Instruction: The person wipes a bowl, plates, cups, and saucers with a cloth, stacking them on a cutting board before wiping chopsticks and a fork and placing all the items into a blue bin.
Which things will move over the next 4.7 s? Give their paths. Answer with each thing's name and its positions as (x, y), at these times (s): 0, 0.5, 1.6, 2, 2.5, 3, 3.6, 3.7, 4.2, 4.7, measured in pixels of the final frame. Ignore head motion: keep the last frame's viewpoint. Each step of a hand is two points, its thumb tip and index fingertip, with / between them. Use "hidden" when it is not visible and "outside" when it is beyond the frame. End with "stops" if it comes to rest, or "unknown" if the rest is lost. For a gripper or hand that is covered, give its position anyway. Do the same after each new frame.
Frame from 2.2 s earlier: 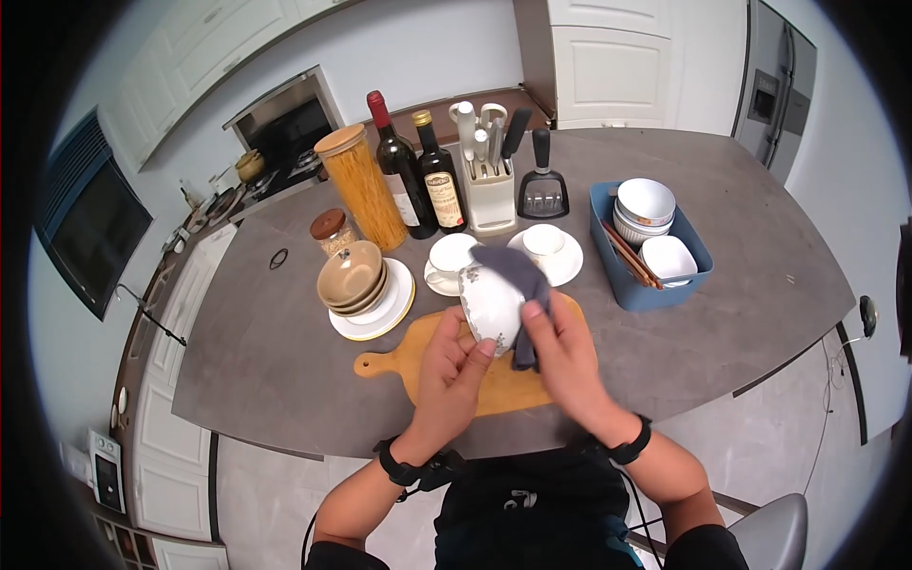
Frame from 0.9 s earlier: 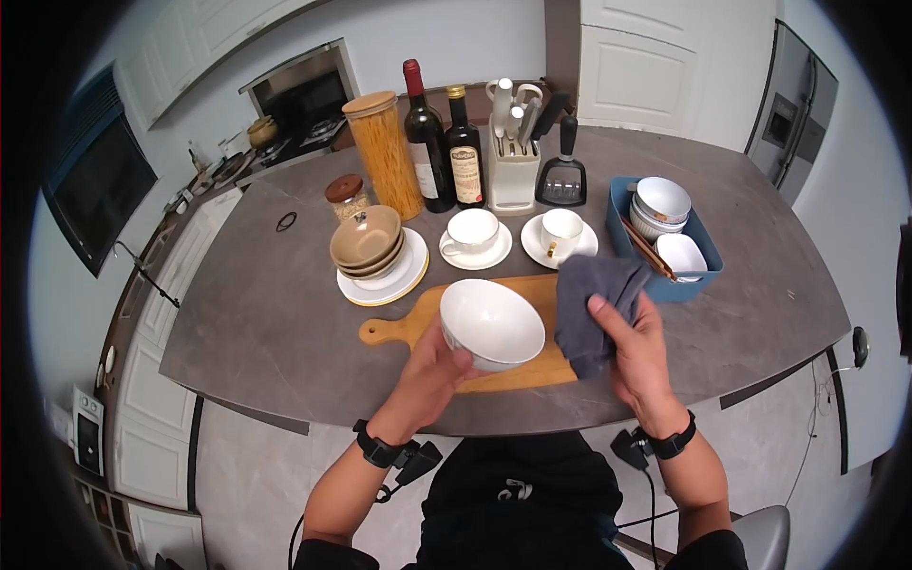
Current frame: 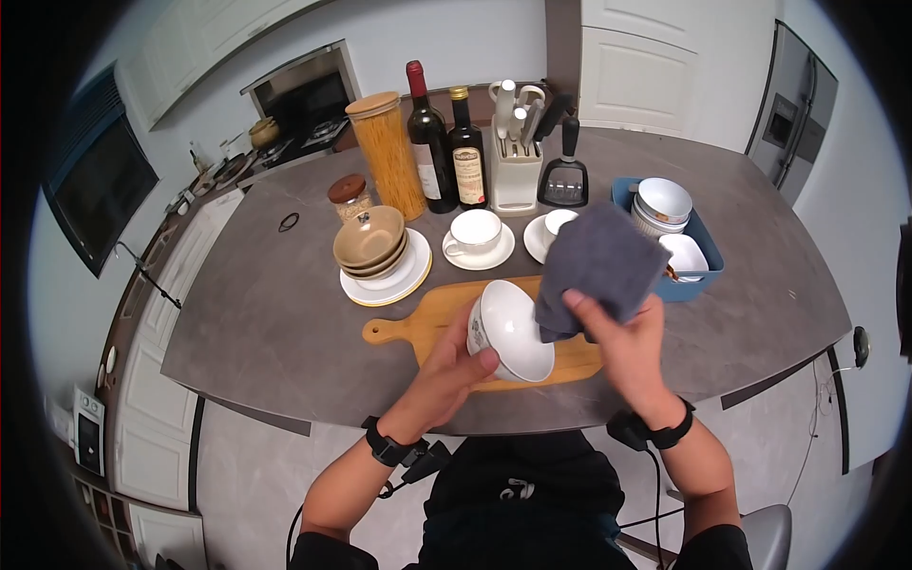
dark gray cloth: (598, 268) (518, 323) (611, 288) (606, 267) (536, 282) (534, 302) (551, 278) (572, 279) (597, 272) (425, 368)
white bowl with gray floral pattern: (510, 331) (502, 363) (560, 339) (546, 330) (529, 337) (513, 338) (504, 297) (482, 273) (520, 297) (508, 300)
left hand: (499, 353)/(495, 296) (515, 372)/(511, 310) (562, 327)/(571, 303) (547, 321)/(559, 301) (515, 297)/(542, 300) (487, 315)/(516, 298) (491, 309)/(482, 268) (470, 287)/(466, 249) (488, 296)/(502, 299) (482, 297)/(487, 285)
right hand: (583, 293)/(579, 278) (516, 360)/(508, 341) (614, 293)/(605, 271) (604, 272)/(606, 248) (524, 316)/(516, 300) (526, 321)/(511, 303) (588, 306)/(572, 289) (612, 301)/(598, 269) (610, 304)/(614, 252) (461, 404)/(422, 367)

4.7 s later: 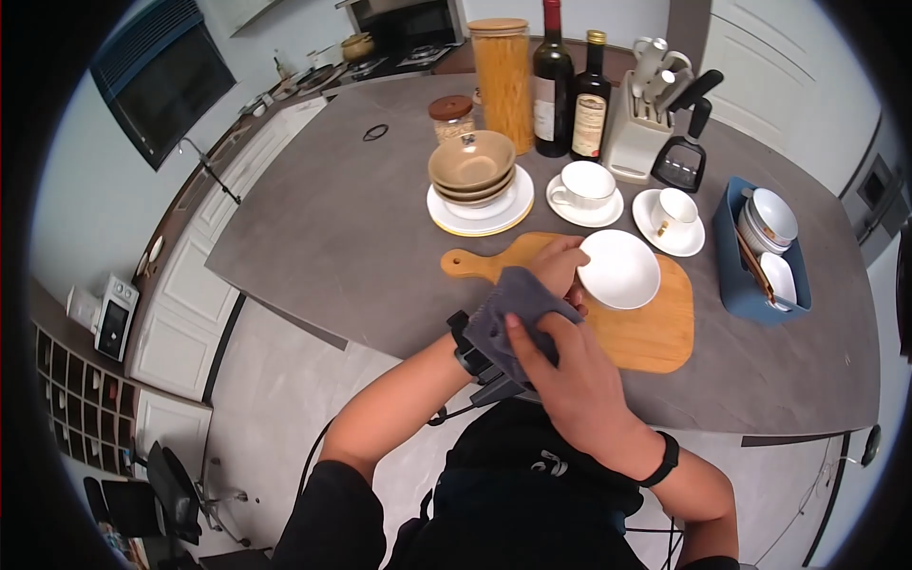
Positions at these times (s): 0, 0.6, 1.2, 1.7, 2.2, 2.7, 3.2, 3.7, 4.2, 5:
dark gray cloth: (516, 321) (576, 337) (645, 421) (675, 364) (674, 350) (711, 328) (756, 336) (790, 346) (780, 360) (665, 405)
left hand: (588, 257)/(592, 246) (554, 303)/(586, 286) (655, 462)/(691, 445) (678, 348)/(685, 321) (689, 339)/(688, 306) (757, 475)/(787, 347) (775, 471)/(803, 355) (765, 361)/(765, 312) (786, 508)/(821, 415) (682, 383)/(694, 402)
right hand: (541, 370)/(515, 319) (601, 332)/(606, 289) (588, 382)/(568, 348) (735, 359)/(665, 337) (668, 371)/(653, 330) (698, 347)/(695, 319) (746, 376)/(750, 344) (778, 363)/(788, 332) (778, 371)/(786, 347) (671, 422)/(664, 388)

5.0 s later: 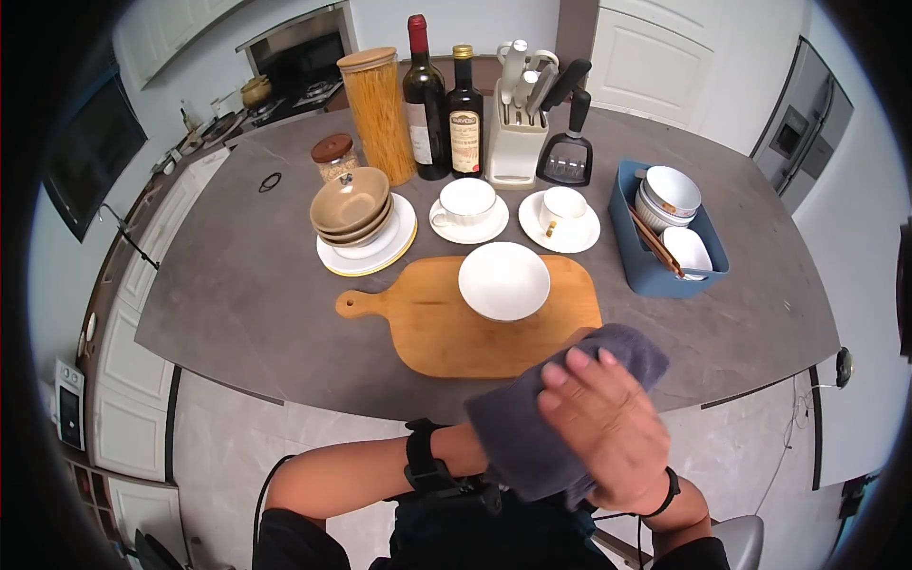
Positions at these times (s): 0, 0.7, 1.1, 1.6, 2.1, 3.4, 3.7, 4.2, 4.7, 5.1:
dark gray cloth: (556, 413) (592, 465) (601, 455) (642, 325) (634, 337) (516, 388) (531, 323) (619, 334) (628, 343) (631, 341)
white bowl with gray floral pattern: (504, 281) (504, 281) (504, 281) (504, 281) (504, 281) (498, 276) (481, 270) (454, 259) (504, 278) (509, 286)
left hand: (586, 382)/(610, 396) (552, 328)/(574, 315) (533, 329)/(550, 306) (525, 323)/(535, 300) (532, 321)/(542, 308) (501, 336)/(502, 307) (499, 359)/(509, 318) (453, 288)/(458, 248) (491, 325)/(530, 301) (599, 284)/(613, 257)
right hand: (568, 429)/(549, 397) (600, 491)/(582, 418) (572, 501)/(538, 423) (664, 317)/(650, 296) (648, 326)/(643, 314) (531, 364)/(509, 341) (550, 363)/(511, 300) (639, 346)/(633, 302) (641, 347)/(639, 322) (643, 353)/(646, 337)

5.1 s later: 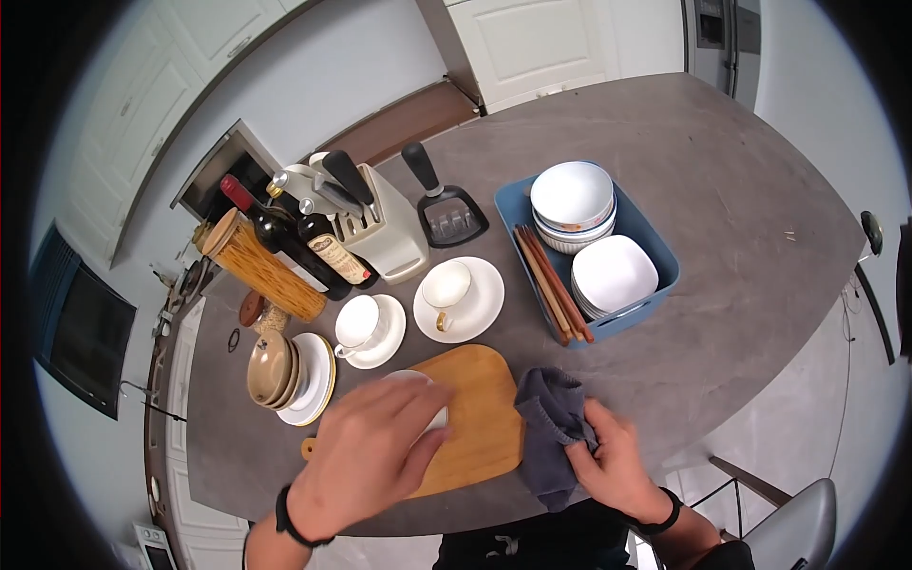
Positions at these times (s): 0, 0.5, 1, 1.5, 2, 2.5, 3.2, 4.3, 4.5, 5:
dark gray cloth: (551, 432) (553, 436) (567, 436) (363, 533) (380, 484) (438, 553) (463, 569) (431, 553) (497, 476) (552, 449)
pale bowl with orange and red print: (573, 195) (581, 195) (393, 400) (410, 544) (424, 522) (376, 449) (442, 482) (383, 521) (360, 478) (403, 412)
left hand: (440, 429)/(447, 393) (570, 207)/(566, 207) (350, 454)/(362, 411) (376, 565)/(367, 541) outside/(390, 561) (375, 526)/(369, 518) (419, 548)/(380, 526) outside/(329, 481) (376, 535)/(303, 453) (424, 465)/(371, 453)
right hand: (573, 438)/(571, 420) (550, 436)/(566, 417) (575, 453)/(577, 417) (384, 548)/(336, 503) (371, 504)/(364, 467) (438, 490)/(400, 490) (447, 501)/(428, 468) outside/(408, 513) (491, 473)/(494, 409) (561, 424)/(564, 403)

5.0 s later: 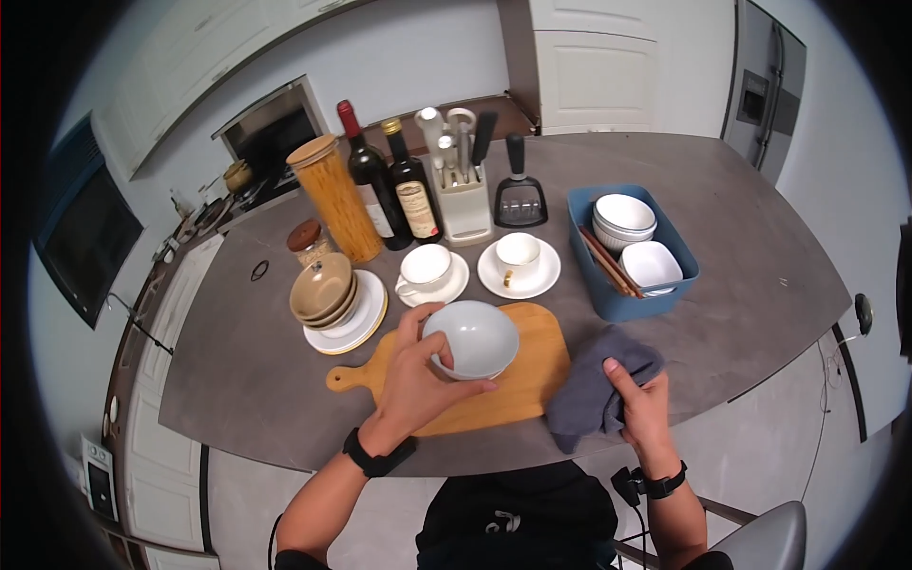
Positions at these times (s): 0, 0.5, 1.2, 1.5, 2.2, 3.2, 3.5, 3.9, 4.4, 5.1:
dark gray cloth: (598, 386) (604, 385) (600, 385) (612, 370) (491, 340) (511, 493) (585, 367) (427, 477) (463, 495) (612, 387)
white bowl with blue rim and pattern: (624, 215) (624, 215) (631, 209) (550, 205) (470, 417) (430, 448) (432, 457) (430, 442) (439, 450) (466, 337)
left hand: (488, 387)/(441, 367) (515, 327)/(505, 299) (624, 199)/(618, 198) (538, 194)/(543, 189) (443, 482)/(436, 458) (469, 496)/(356, 416) (439, 527)/(383, 395) (465, 525)/(408, 403) (465, 522)/(433, 413) (488, 386)/(453, 373)
right hand: (611, 361)/(612, 348) (609, 365)/(606, 356) (613, 357)/(606, 350) (632, 354)/(621, 341) (498, 347)/(464, 338) (477, 463)/(454, 426) (540, 397)/(536, 361) (460, 486)/(430, 464) (486, 492)/(444, 470) (615, 360)/(620, 342)

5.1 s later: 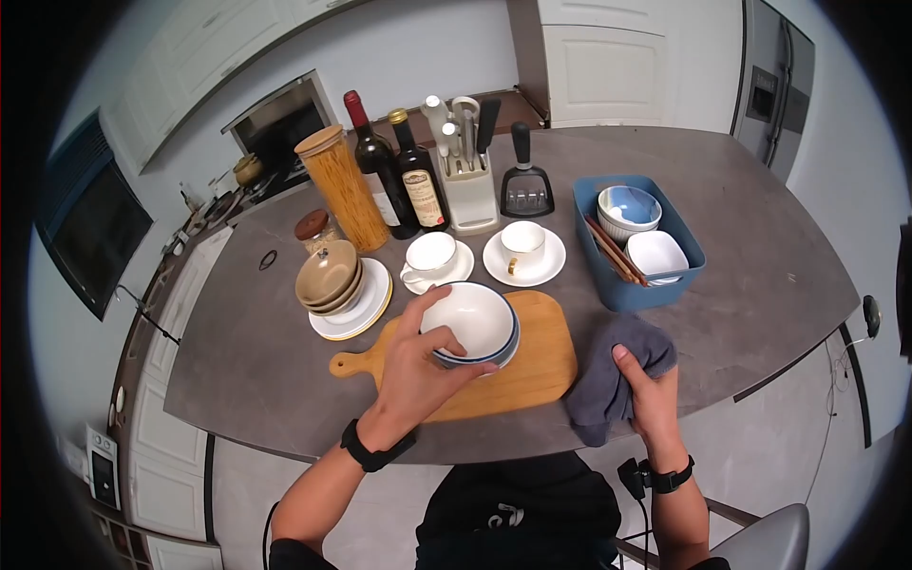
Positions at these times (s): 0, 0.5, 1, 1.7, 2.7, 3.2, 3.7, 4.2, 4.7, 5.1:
dark gray cloth: (616, 376) (615, 379) (614, 377) (619, 372) (460, 320) (473, 444) (603, 359) (590, 368) (599, 358) (602, 354)
white bowl with blue painted interior: (630, 207) (630, 207) (637, 206) (557, 221) (454, 400) (423, 326) (387, 347) (422, 364) stops
white ribbed bowl: (626, 224) (626, 224) (626, 224) (626, 224) (626, 224) (626, 224) (626, 224) (626, 224) (634, 215) (633, 196)
left hand: (488, 372)/(453, 357) (480, 357)/(485, 312) (620, 229)/(624, 227) (542, 213)/(549, 190) (425, 458)/(431, 411) (403, 398)/(415, 375) (380, 415)/(400, 380) (411, 363)/(429, 336) (607, 214)/(618, 214) (619, 204)/(616, 200)
right hand: (618, 348)/(624, 330) (610, 360)/(617, 338) (611, 354)/(614, 339) (638, 341)/(630, 331) (477, 331)/(445, 313) (478, 373)/(443, 386) (620, 331)/(600, 328) (588, 363)/(590, 339) (591, 377)/(600, 328) (601, 362)/(600, 332)

